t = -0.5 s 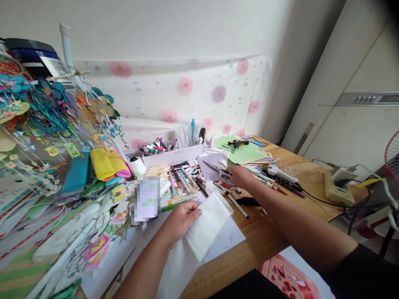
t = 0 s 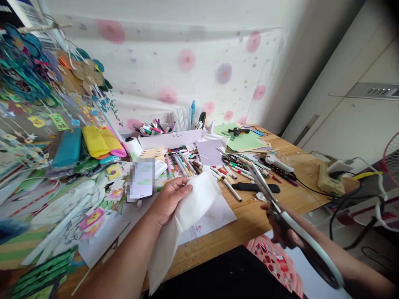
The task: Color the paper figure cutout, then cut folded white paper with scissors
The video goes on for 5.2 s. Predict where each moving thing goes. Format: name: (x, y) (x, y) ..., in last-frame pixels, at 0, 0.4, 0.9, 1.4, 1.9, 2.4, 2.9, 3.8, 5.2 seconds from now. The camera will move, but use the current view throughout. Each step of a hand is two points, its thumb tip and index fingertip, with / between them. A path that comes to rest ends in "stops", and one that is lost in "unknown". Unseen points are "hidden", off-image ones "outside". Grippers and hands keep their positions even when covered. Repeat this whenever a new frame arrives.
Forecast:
large scissors with white-grey handles: (276, 208) (266, 220) (251, 237) (248, 232) (246, 230) (247, 229) (248, 231) (249, 230) (241, 231)
long folded white paper: (184, 218) (187, 214) (186, 220) (190, 222) (188, 223) (187, 225) (189, 224) (190, 221) (187, 228)
left hand: (195, 187)/(193, 188) (191, 186)/(192, 183) (194, 189)/(191, 189) (197, 192)/(194, 193) (196, 191)/(195, 190) (196, 191)/(195, 192) (196, 192)/(194, 193) (197, 191)/(194, 193) (197, 195)/(194, 196)

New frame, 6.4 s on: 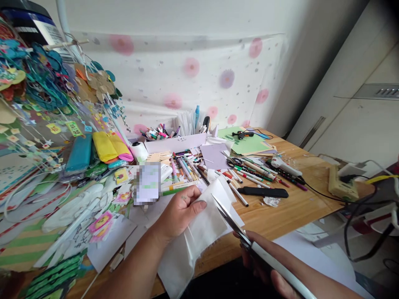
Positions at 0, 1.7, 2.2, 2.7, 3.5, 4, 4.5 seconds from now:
large scissors with white-grey handles: (249, 243) hidden hidden (268, 212) (245, 189) (236, 170) (234, 171)
long folded white paper: (198, 233) (208, 221) (198, 230) (201, 153) (197, 158) stops
small folded white paper piece: hidden hidden hidden (216, 209) (221, 211) (209, 185) (208, 187)
left hand: (207, 202)/(199, 207) (208, 199)/(208, 206) (208, 201)/(201, 210) (197, 134)/(192, 129) (221, 204)/(215, 197) (213, 196)/(212, 193) (209, 197)/(207, 182)

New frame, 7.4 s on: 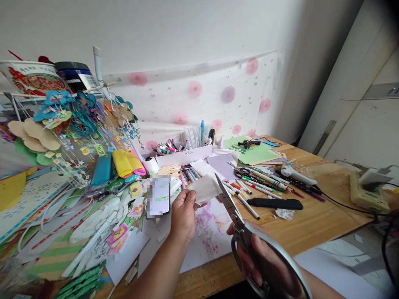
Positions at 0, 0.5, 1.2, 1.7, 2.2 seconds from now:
large scissors with white-grey handles: (241, 227) (241, 230) (250, 179) (224, 168) (231, 170)
small folded white paper piece: (204, 189) (205, 191) (207, 191) (211, 195) (209, 195)
left hand: (196, 189)/(196, 193) (197, 190)/(196, 192) (200, 190)/(198, 197) (203, 193)/(196, 204) (199, 192)/(194, 204)
right hand: (253, 234)/(229, 236) (259, 239)/(230, 241) (243, 188)/(242, 182) (223, 169)/(223, 165) (211, 188)/(216, 189)

